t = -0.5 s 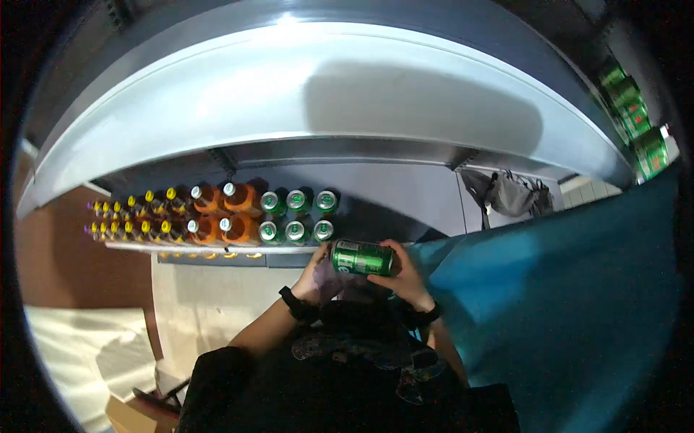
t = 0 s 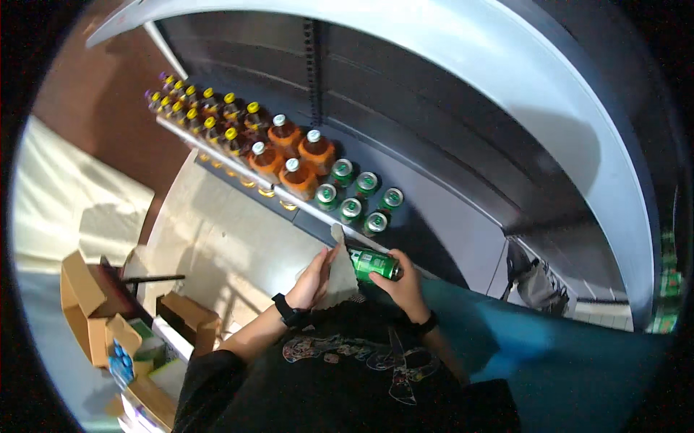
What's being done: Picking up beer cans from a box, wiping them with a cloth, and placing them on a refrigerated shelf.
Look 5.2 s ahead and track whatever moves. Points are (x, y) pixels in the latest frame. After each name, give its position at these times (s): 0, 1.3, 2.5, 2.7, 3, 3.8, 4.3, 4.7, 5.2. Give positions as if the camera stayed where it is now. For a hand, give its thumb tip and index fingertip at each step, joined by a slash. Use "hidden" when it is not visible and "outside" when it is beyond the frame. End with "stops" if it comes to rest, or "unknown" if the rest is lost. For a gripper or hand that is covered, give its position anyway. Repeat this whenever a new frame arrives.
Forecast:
green beer can: (374, 264) (188, 288) (110, 225) (102, 210) (92, 200) (80, 219) (81, 221) (91, 228) (104, 249)
grayish-purple cloth: (340, 274) hidden (115, 213) (108, 225) (99, 213) (88, 229) (92, 214) (99, 214) (107, 259)
left hand: (325, 248)/(347, 248) (184, 259)/(219, 262) (103, 237)/(105, 213) (98, 222)/(105, 202) (87, 207)/(96, 192) (80, 236)/(83, 222) (86, 240)/(87, 229) (100, 241)/(99, 238) (110, 256)/(109, 265)
right hand: (370, 276)/(388, 251) (203, 289)/(180, 270) (116, 219)/(95, 208) (108, 213)/(88, 203) (96, 205)/(82, 198) (76, 215)/(69, 234) (68, 229)/(75, 240) (80, 240)/(89, 239) (99, 262)/(109, 262)

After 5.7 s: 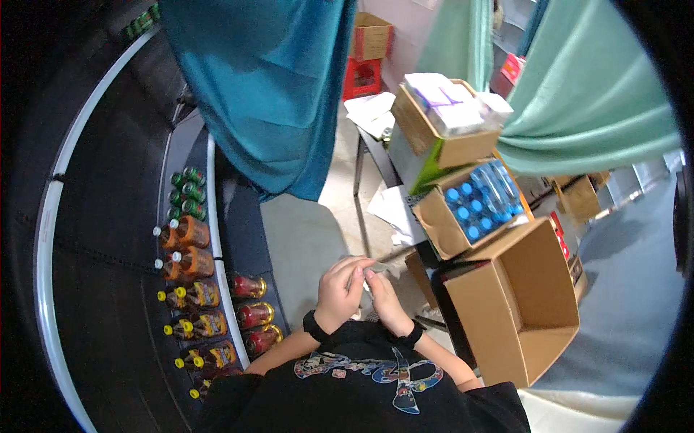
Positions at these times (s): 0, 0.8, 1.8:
green beer can: (373, 284) (313, 174) (228, 123)
grayish-purple cloth: (365, 294) (301, 186) (245, 164)
left hand: (357, 266)/(370, 263) (286, 174)/(305, 162) (229, 149)/(241, 148)
right hand: (367, 272)/(357, 273) (322, 148)/(305, 157) (228, 134)/(223, 119)

